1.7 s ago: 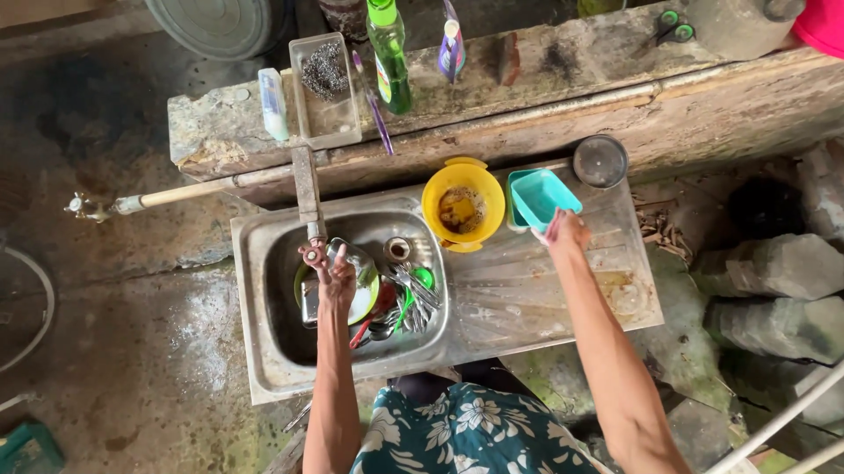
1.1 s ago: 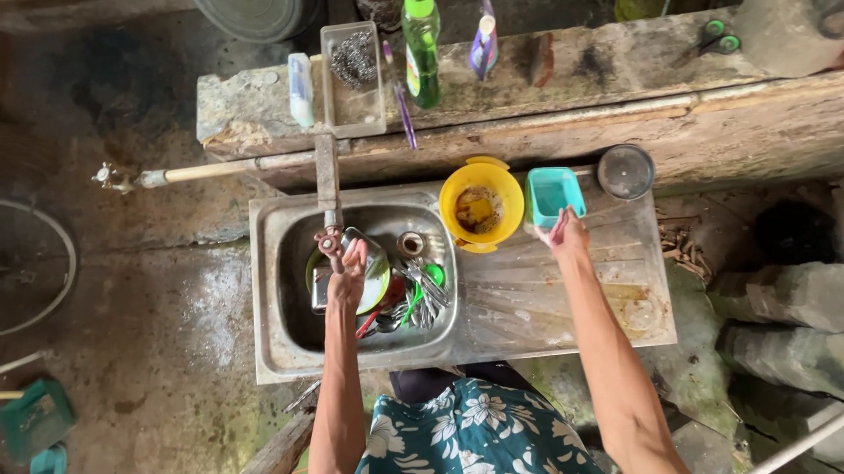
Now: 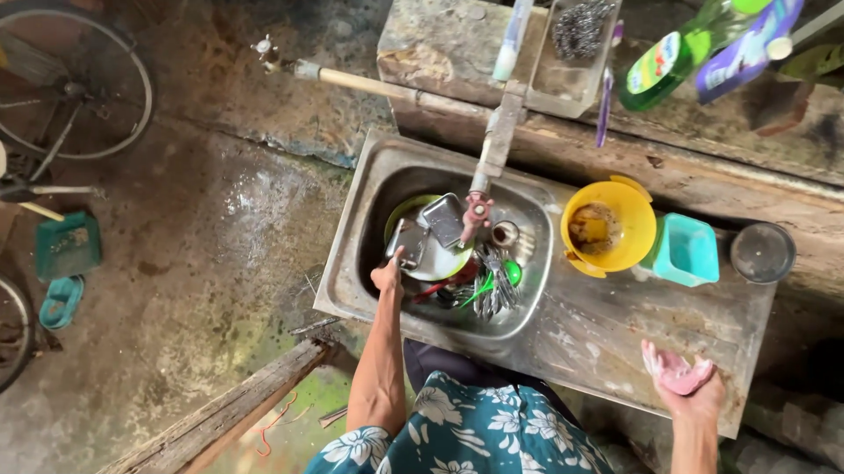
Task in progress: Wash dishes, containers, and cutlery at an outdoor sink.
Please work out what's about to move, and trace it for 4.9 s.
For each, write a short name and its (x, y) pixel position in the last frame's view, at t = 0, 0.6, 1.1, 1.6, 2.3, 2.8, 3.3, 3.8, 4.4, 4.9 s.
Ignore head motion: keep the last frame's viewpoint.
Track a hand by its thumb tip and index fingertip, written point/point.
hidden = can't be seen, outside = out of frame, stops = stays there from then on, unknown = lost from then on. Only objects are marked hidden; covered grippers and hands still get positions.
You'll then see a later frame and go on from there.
pink soapy sponge: (682, 377) (655, 383) (616, 366) (502, 272) (496, 256) (501, 265) (505, 308) (420, 269) (405, 270) (425, 268)
rectangular steel container: (406, 242) (452, 264) (470, 255) (442, 224) (464, 269) (489, 261) (473, 282) (403, 297) (384, 281) (397, 277)
left hand: (401, 249)/(393, 263) (426, 258)/(432, 261) (448, 237)/(462, 246) (448, 257)/(449, 257) (463, 295)/(460, 289) (512, 303)/(512, 302) (449, 276)/(460, 274) (380, 287)/(405, 288) (370, 269)/(395, 262) (386, 265)/(400, 265)
right hand: (700, 352)/(660, 347) (674, 364)/(634, 350) (631, 352)/(608, 337) (500, 256)/(503, 252) (481, 259)/(499, 249) (494, 279)/(512, 250) (502, 289)/(516, 263) (423, 271)/(406, 253) (409, 285)/(405, 279) (413, 292)/(419, 293)

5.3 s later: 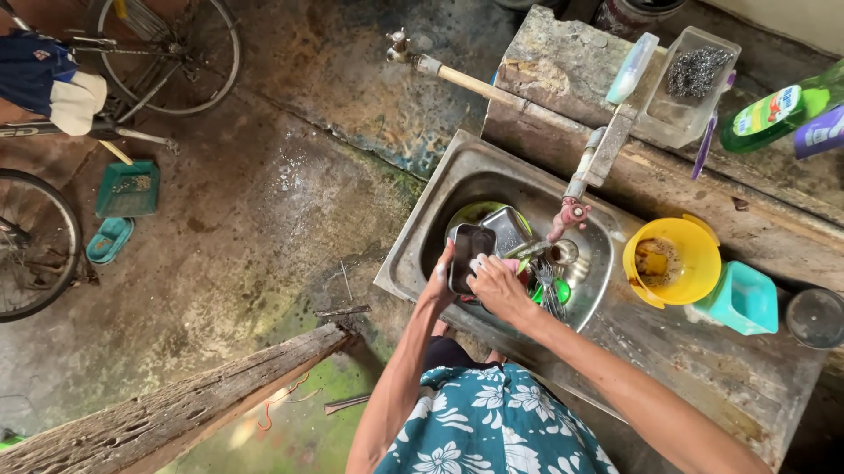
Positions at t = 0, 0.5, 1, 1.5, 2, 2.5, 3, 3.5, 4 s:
pink soapy sponge: (501, 266) (470, 258) (462, 259) (458, 277) (459, 276) (468, 269) (458, 258) (460, 273) (469, 276)
rectangular steel container: (470, 258) (469, 255) (466, 256) (455, 247) stops
left hand: (451, 242)/(479, 246) (446, 245)/(476, 247) (443, 247)/(473, 248) (425, 236)/(457, 234) (433, 238)/(464, 238) (429, 242)/(468, 248) (427, 241)/(464, 239) (428, 241)/(457, 246) (427, 233)/(461, 232)
right hand: (482, 285)/(480, 284) (467, 233)/(469, 250) (450, 271)/(457, 270) (463, 293)/(449, 276) (473, 291)/(459, 281) (463, 291)/(459, 279) (466, 279)/(452, 263) (458, 288)/(453, 283) (476, 297)/(452, 279)

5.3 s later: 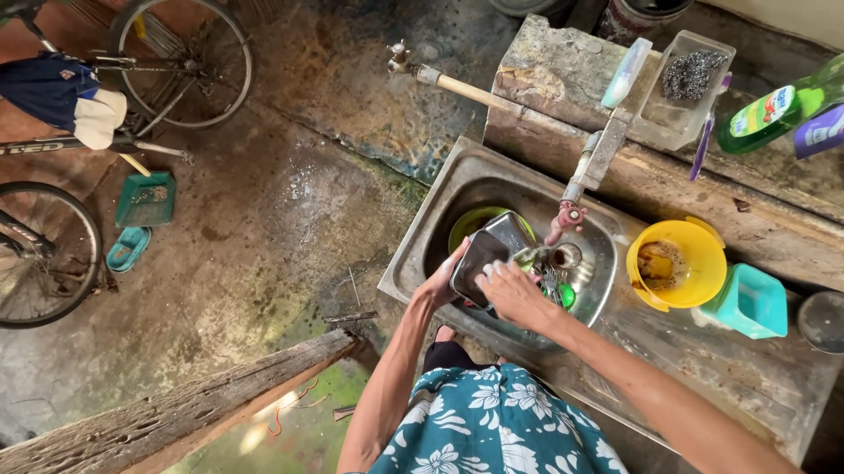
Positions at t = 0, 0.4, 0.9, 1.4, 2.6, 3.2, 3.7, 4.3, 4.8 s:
pink soapy sponge: (502, 271) (499, 267) (494, 271) (471, 262) (481, 263) (495, 240) (501, 258) (503, 232) (501, 252)
rectangular steel container: (480, 267) (469, 269) (475, 256) (482, 249) (472, 237) (456, 244) (475, 256) (477, 259) (468, 252)
left hand: (465, 242)/(490, 259) (456, 241)/(483, 253) (454, 231)/(489, 240) (458, 245)/(493, 253) (440, 221)/(475, 226) (421, 218)/(436, 221) (473, 229)/(464, 243) (464, 230)/(468, 238) (442, 228)/(455, 226)
right hand: (503, 291)/(490, 283) (493, 285)/(488, 279) (490, 295)/(486, 284) (464, 261)/(465, 269) (481, 274)/(468, 266) (494, 256)/(481, 255) (526, 216)/(497, 245) (491, 219)/(492, 232) (483, 247)/(486, 242)

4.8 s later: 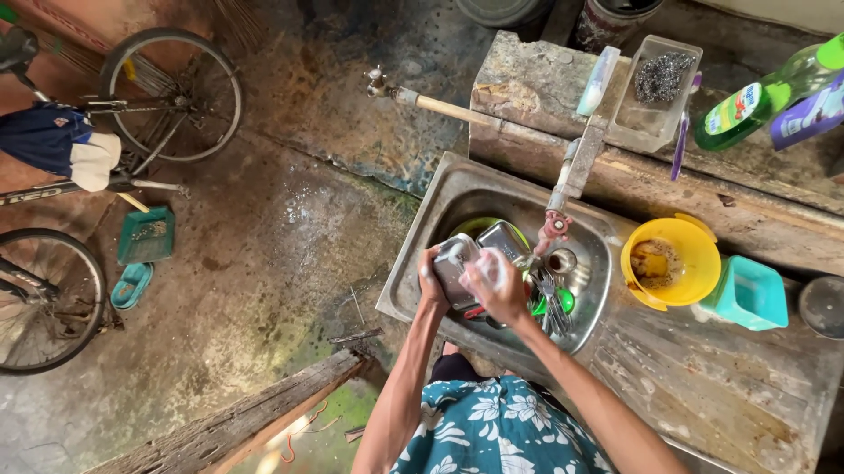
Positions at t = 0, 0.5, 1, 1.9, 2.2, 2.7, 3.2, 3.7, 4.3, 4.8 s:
pink soapy sponge: (487, 270) (499, 251) (476, 247) (476, 248) (500, 248) (467, 261) (485, 264) (509, 262) (483, 244) (471, 258)
left hand: (430, 249)/(443, 246) (442, 238)/(461, 256) (448, 238)/(439, 270) (451, 236)/(442, 262) (413, 249)/(437, 252) (432, 240)/(441, 266) (427, 237)/(433, 268) (404, 242)/(432, 258) (420, 246)/(433, 257) (443, 241)/(453, 262)
right hand: (468, 267)/(471, 261) (503, 224)/(490, 234) (463, 253)/(466, 245) (457, 254)/(464, 245) (496, 238)/(490, 243) (457, 267)/(460, 247) (471, 263)/(475, 260) (508, 242)/(501, 242) (466, 245)/(466, 246) (458, 259)/(465, 249)

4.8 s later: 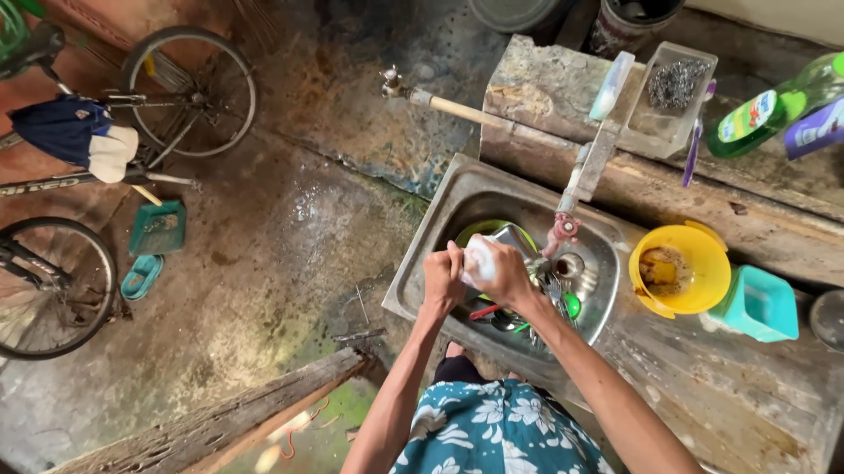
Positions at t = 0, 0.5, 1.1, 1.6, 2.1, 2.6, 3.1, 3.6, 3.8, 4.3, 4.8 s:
pink soapy sponge: (479, 258) (492, 243) (488, 268) (481, 276) (542, 292) (632, 422) (755, 388) (763, 401) (773, 419) outside (796, 473)
rectangular steel container: (468, 276) (467, 281) (469, 257) (464, 260) (516, 287) (674, 394) (841, 375) (810, 366) (797, 365) stops
rectangular steel container: (512, 241) (512, 241) (512, 241) (512, 241) (512, 241) (512, 241) (512, 241) (512, 241) (512, 241) (513, 253) (523, 268)
left hand: (452, 240)/(461, 261) (476, 267)/(485, 266) (455, 252)/(464, 247) (442, 260)/(448, 244) (470, 272)/(484, 264) (497, 239)/(508, 245) (512, 237)/(513, 251) (484, 281)/(490, 279) (489, 288)/(490, 286) (520, 256)/(514, 267) (517, 266)/(523, 267)
right hand: (466, 259)/(473, 249) (492, 242)/(488, 250) (468, 263)/(509, 225) (454, 290)/(497, 238) (530, 305)/(524, 281) (654, 417)/(670, 425) (802, 392)/(801, 395) (787, 378)/(783, 371) (791, 397)/(760, 399) (838, 461)/(791, 454) (822, 453)/(781, 440)

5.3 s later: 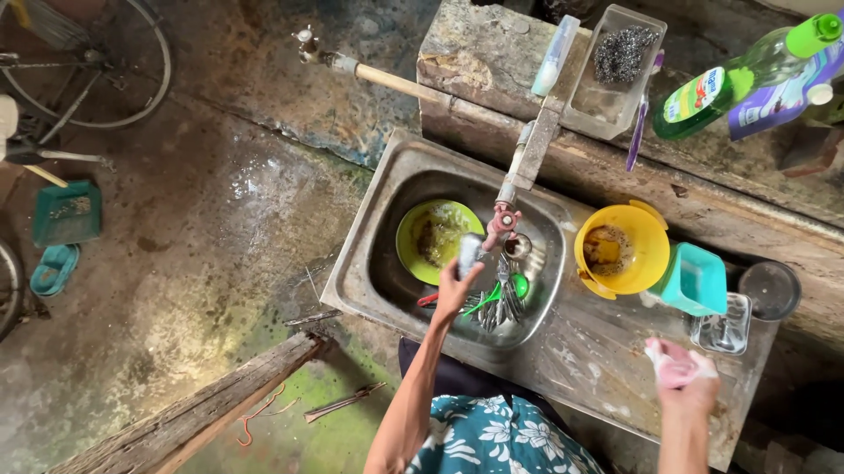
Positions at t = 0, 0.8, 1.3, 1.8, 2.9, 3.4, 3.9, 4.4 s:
pink soapy sponge: (675, 367) (512, 251) (511, 299) (465, 307) (406, 274) (419, 287) (400, 284) (394, 267)
rectangular steel container: (470, 255) (466, 254) (476, 281) (433, 251) (411, 252) (405, 260) (407, 258) (418, 248)
left hand: (477, 262)/(476, 262) (461, 290)/(473, 273) (466, 281)/(448, 246) (453, 270)/(414, 227) (382, 230)/(432, 239) (369, 234)/(413, 240) (373, 240)/(420, 235) (384, 237)/(410, 241)
right hand: (693, 349)/(659, 336) (499, 257)/(497, 236) (500, 285)/(498, 279) (459, 284)/(453, 293) (387, 303)/(398, 260) (415, 298)/(411, 284) (393, 302)/(390, 276) (392, 273)/(396, 258)

